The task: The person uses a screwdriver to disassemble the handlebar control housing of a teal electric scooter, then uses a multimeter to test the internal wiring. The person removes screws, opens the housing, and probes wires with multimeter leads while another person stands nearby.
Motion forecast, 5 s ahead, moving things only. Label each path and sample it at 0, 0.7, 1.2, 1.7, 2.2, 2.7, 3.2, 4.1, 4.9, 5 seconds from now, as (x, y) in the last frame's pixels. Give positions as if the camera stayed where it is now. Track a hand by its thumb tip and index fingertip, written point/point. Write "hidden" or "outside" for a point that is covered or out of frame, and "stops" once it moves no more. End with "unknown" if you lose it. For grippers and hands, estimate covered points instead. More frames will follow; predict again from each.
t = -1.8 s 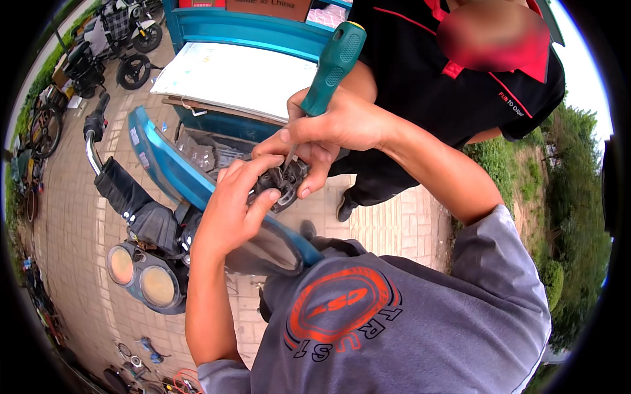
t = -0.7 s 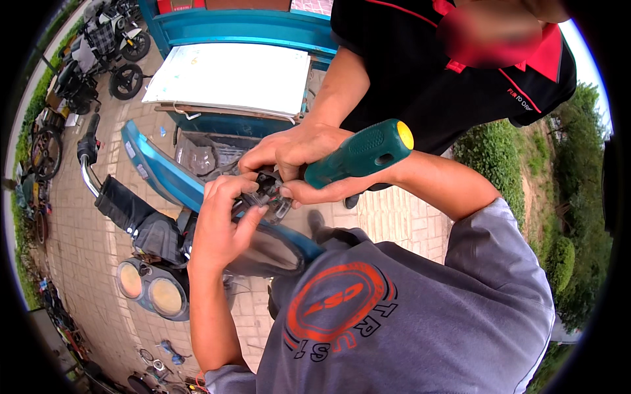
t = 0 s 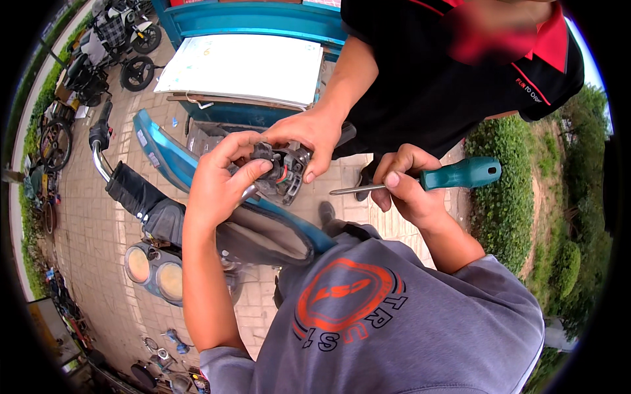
green-handled screwdriver: (446, 176) (433, 239) (442, 235) (431, 233) (369, 180) (313, 152) (287, 132) (266, 129) (263, 137) (265, 136)
black handlebar control housing: (288, 172) (272, 158) (272, 158) (272, 158) (272, 158) (266, 158) (251, 144) (233, 151) (239, 160) (239, 159)
small black plastic clamp piece: (261, 158) (230, 73) (259, 87) (264, 84) stops
left hand: (265, 165)/(261, 140) (236, 79)/(233, 70) (259, 95)/(255, 94) (256, 89)/(253, 93) (240, 130)/(236, 130) (237, 189)/(235, 181) (244, 168)/(242, 167) (223, 185)/(227, 171) (221, 176)/(226, 172) (221, 176)/(226, 172)
right hand: (385, 175)/(396, 183) (394, 233)/(400, 239) (411, 233)/(418, 239) (399, 227)/(405, 234) (325, 184)/(325, 181) (280, 170)/(286, 187) (259, 163)/(259, 167) (237, 168)/(241, 159) (246, 202)/(259, 153) (247, 201)/(259, 152)

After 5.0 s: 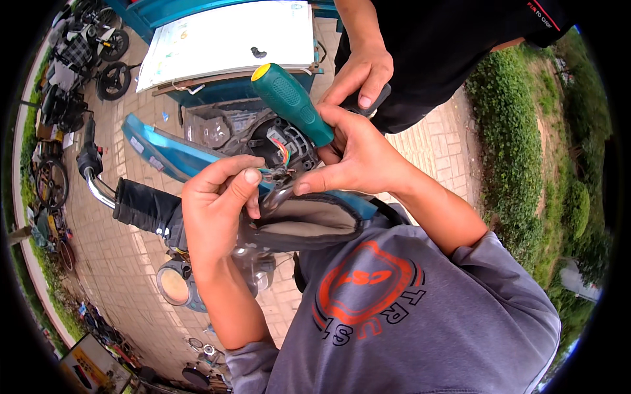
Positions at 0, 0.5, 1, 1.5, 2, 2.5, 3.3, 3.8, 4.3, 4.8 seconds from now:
green-handled screwdriver: (298, 110) (306, 117) (316, 114) (319, 127) (315, 123) (329, 102) (380, 114) (382, 127) (348, 243) (330, 229)
black handlebar control housing: (283, 147) (284, 142) (280, 141) (283, 144) (276, 139) (278, 130) (351, 167) (350, 168) hidden hidden
left hand: (255, 170)/(258, 162) (253, 168)/(251, 163) (256, 169)/(254, 162) (272, 196)/(265, 168) (258, 166)/(248, 155) (250, 201)/(247, 180) (309, 287)/(298, 278) (324, 314)/(322, 308) (291, 307)/(291, 301) (253, 287)/(247, 285)
right hand: (296, 193)/(291, 130) (300, 193)/(298, 139) (304, 177)/(289, 131) (303, 192)/(301, 143) (299, 190)/(298, 145) (301, 161)/(299, 120) (365, 159)/(365, 136) (366, 148)/(369, 146) (341, 261)/(348, 254) (332, 236)/(334, 232)

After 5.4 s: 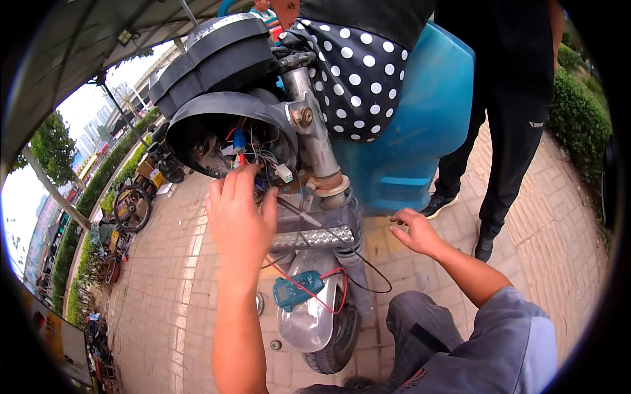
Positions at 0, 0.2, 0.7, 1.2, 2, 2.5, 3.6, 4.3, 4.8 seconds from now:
green-handled screwdriver: (452, 276) (454, 268) (460, 250) stops
red multimeter probe: (242, 160) (242, 160) (242, 160) (242, 160) (242, 160) (242, 160) (242, 160) (242, 160) (253, 180)
left hand: (267, 192)/(255, 167) (254, 188)/(244, 165) (248, 142)/(233, 145) (250, 178)/(245, 178) (243, 199)/(241, 185) (239, 198)/(243, 185) (252, 136)/(246, 136) (231, 138)/(245, 133) (231, 135)/(240, 133)
right hand: (392, 229)/(394, 223) (368, 206)/(371, 196) (282, 216)/(283, 172) (262, 245)/(258, 199) (266, 243)/(271, 226) (272, 215)/(271, 184) (269, 204)/(278, 193) (248, 221)/(263, 211) (252, 222)/(258, 207)

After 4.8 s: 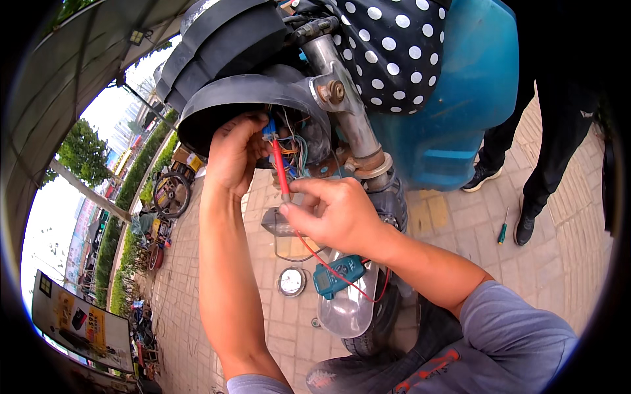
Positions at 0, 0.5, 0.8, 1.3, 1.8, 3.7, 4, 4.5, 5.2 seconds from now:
red multimeter probe: (281, 171) (282, 167) (285, 182) (281, 172) (278, 170) (302, 165) (302, 165) (302, 165) (274, 163)
wire bundle with plastic connectors: (281, 145) (282, 142) (281, 143) (283, 144) (282, 143) (291, 135) stops
left hand: (256, 119)/(266, 115) (268, 127)/(277, 122) (263, 126)/(274, 119) (258, 120)/(267, 115) (258, 118)/(266, 115) (249, 185)/(241, 166) (323, 295)/(296, 276) (341, 290)/(311, 271) (280, 109)/(272, 116)
right hand: (286, 214)/(292, 195) (281, 196)/(286, 192) (288, 210)/(295, 207) (283, 195)/(283, 194) (280, 194)/(280, 193) (402, 248)/(401, 239) (405, 243)/(404, 235) (350, 287)/(336, 259) (280, 214)/(277, 185)

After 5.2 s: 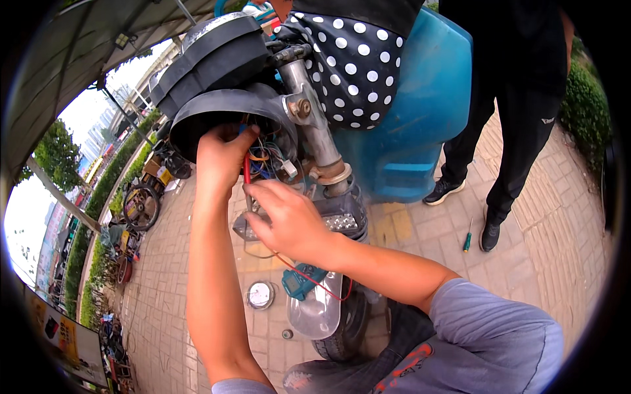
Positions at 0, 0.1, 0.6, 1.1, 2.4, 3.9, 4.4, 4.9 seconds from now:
red multimeter probe: (246, 172) (245, 179) (245, 179) (246, 178) (282, 164) (264, 135) (267, 134) (305, 143)
left hand: (255, 124)/(246, 130) (253, 127)/(251, 135) (246, 127)/(250, 135) (244, 123)/(249, 129) (261, 129)/(245, 115) (253, 127)/(252, 124) (254, 125)/(250, 126) (254, 125)/(247, 127)
right hand: (251, 216)/(249, 190) (268, 231)/(266, 210) (295, 213)/(304, 196) (254, 215)/(264, 191) (288, 187)/(290, 162) (271, 152)/(275, 171) (269, 153)/(257, 150) (267, 141)/(256, 148)

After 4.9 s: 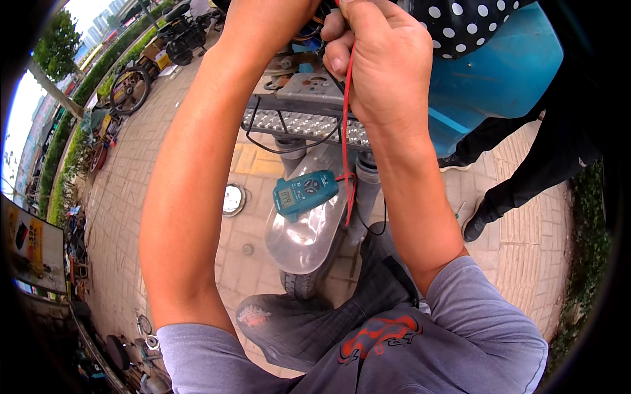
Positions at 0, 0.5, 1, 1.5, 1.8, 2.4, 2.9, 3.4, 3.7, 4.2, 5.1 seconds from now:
teal multimeter: (305, 193) (305, 193) (308, 192) (314, 299) hidden hidden hidden hidden hidden hidden hidden
red multimeter probe: (396, 30) (447, 71) (484, 112) (516, 182) hidden hidden hidden hidden hidden hidden hidden
left hand: outside outside (303, 242)/(286, 183) (281, 324)/(301, 264) unknown
right hand: outside/(325, 0) outside (492, 148)/(473, 102) (531, 204)/(510, 180) unknown

